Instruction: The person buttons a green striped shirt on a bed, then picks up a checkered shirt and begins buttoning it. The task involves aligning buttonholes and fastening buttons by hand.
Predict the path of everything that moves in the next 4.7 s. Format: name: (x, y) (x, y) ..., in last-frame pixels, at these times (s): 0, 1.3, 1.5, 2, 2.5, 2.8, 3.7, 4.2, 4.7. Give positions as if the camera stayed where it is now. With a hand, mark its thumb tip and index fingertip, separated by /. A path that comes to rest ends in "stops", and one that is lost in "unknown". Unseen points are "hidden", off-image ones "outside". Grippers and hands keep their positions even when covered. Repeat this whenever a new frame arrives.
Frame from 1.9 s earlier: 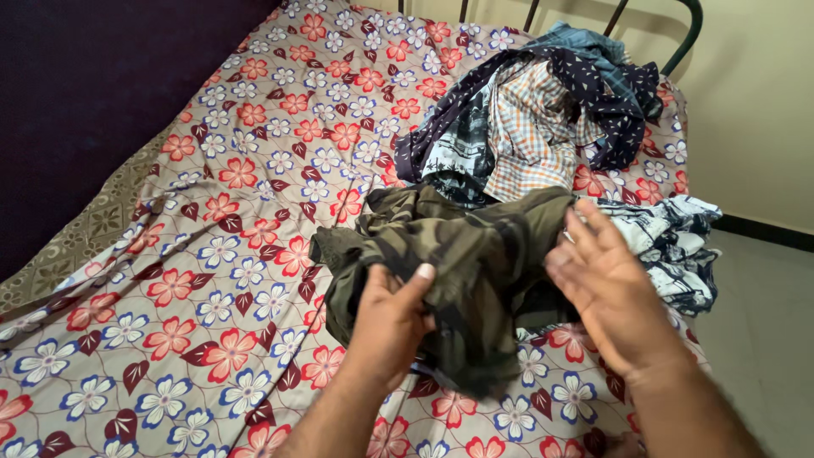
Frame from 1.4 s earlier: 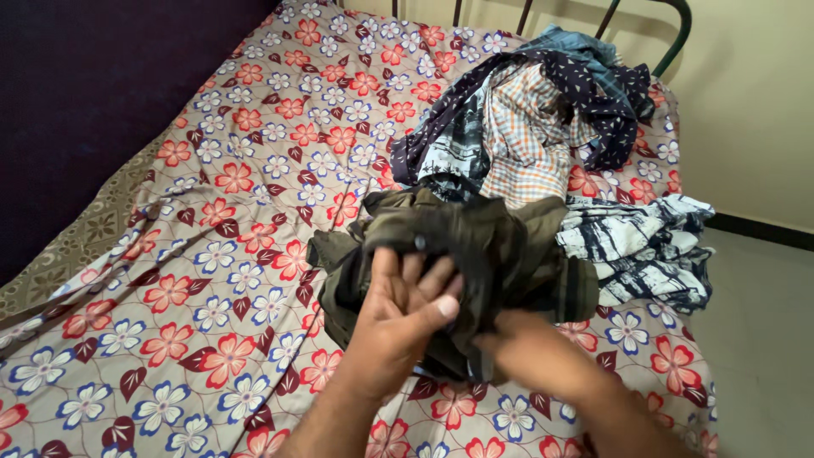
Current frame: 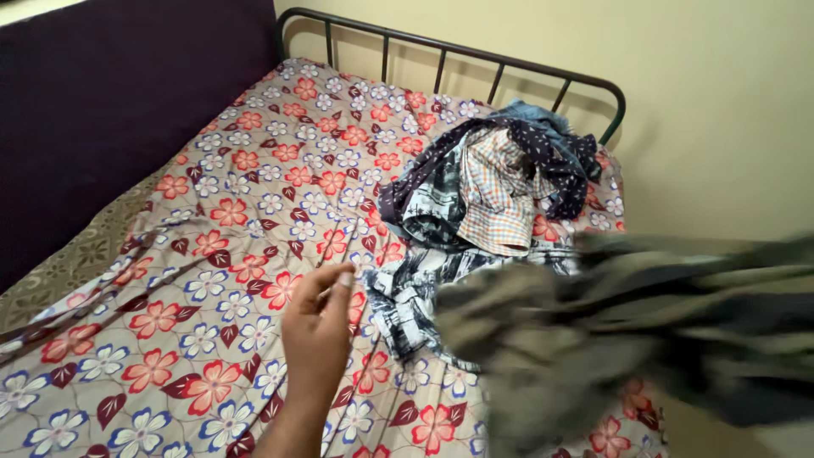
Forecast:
green striped shirt: (623, 337) (452, 304) stops
checkered shirt: (499, 191) (499, 191) (499, 191) (563, 35) (751, 58) (691, 107) outside (392, 250) (384, 279)
left hand: (344, 280)/(348, 268) (294, 277)/(296, 273) (297, 288)/(299, 282) (301, 286)/(303, 280) (356, 293)/(341, 274) (405, 275)/(425, 276) unknown
right hand: (666, 132)/(685, 120) (476, 247)/(493, 219) (495, 242)/(505, 222) outside outside outside outside (594, 264)/(572, 259) (474, 358)/(465, 339)

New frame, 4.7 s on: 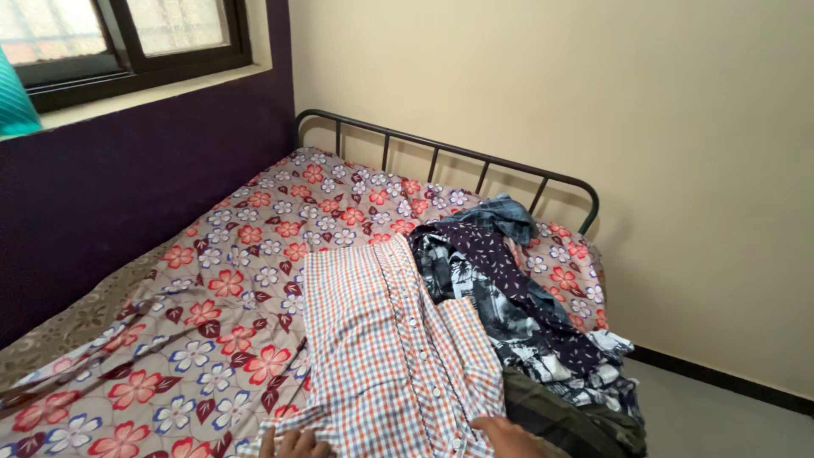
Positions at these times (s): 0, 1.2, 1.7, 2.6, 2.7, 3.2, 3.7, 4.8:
checkered shirt: (388, 350) (380, 335) (380, 335) (400, 355) (403, 363) (396, 361) (386, 354) (367, 373)
left hand: (322, 455)/(321, 436) outside/(385, 411) outside/(406, 427) (381, 452)/(384, 444) (382, 452)/(383, 440) (366, 445)/(379, 416) (380, 449)/(375, 413) outside
right hand: (473, 440)/(465, 419) (428, 451)/(429, 418) (432, 439)/(432, 403) outside/(427, 441) outside/(425, 444) outside/(440, 438) outside/(417, 409) outside/(407, 439)

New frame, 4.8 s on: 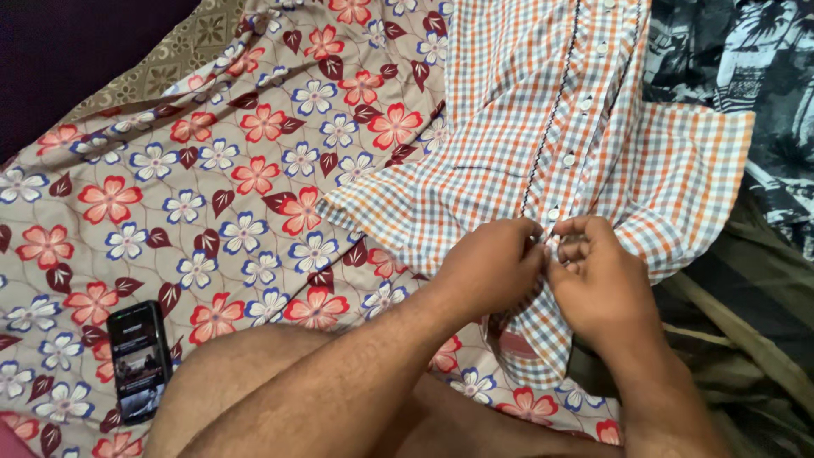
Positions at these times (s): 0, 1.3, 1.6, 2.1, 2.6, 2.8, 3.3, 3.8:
checkered shirt: (547, 146) (578, 148) (582, 149) (582, 152) (581, 150) (581, 149) (581, 147) (574, 158)
left hand: (540, 251)/(532, 244) (564, 227)/(564, 197) (570, 226)/(568, 195) (572, 227)/(562, 205) (576, 224)/(562, 197) (583, 227)/(573, 197) (579, 223)/(571, 192) (579, 214)/(572, 183)
right hand: (551, 262)/(563, 234) (577, 246)/(596, 232) (592, 245)/(602, 233) (603, 247)/(601, 237) (584, 247)/(597, 227) (587, 245)/(603, 224) (591, 245)/(602, 225) (569, 256)/(597, 210)

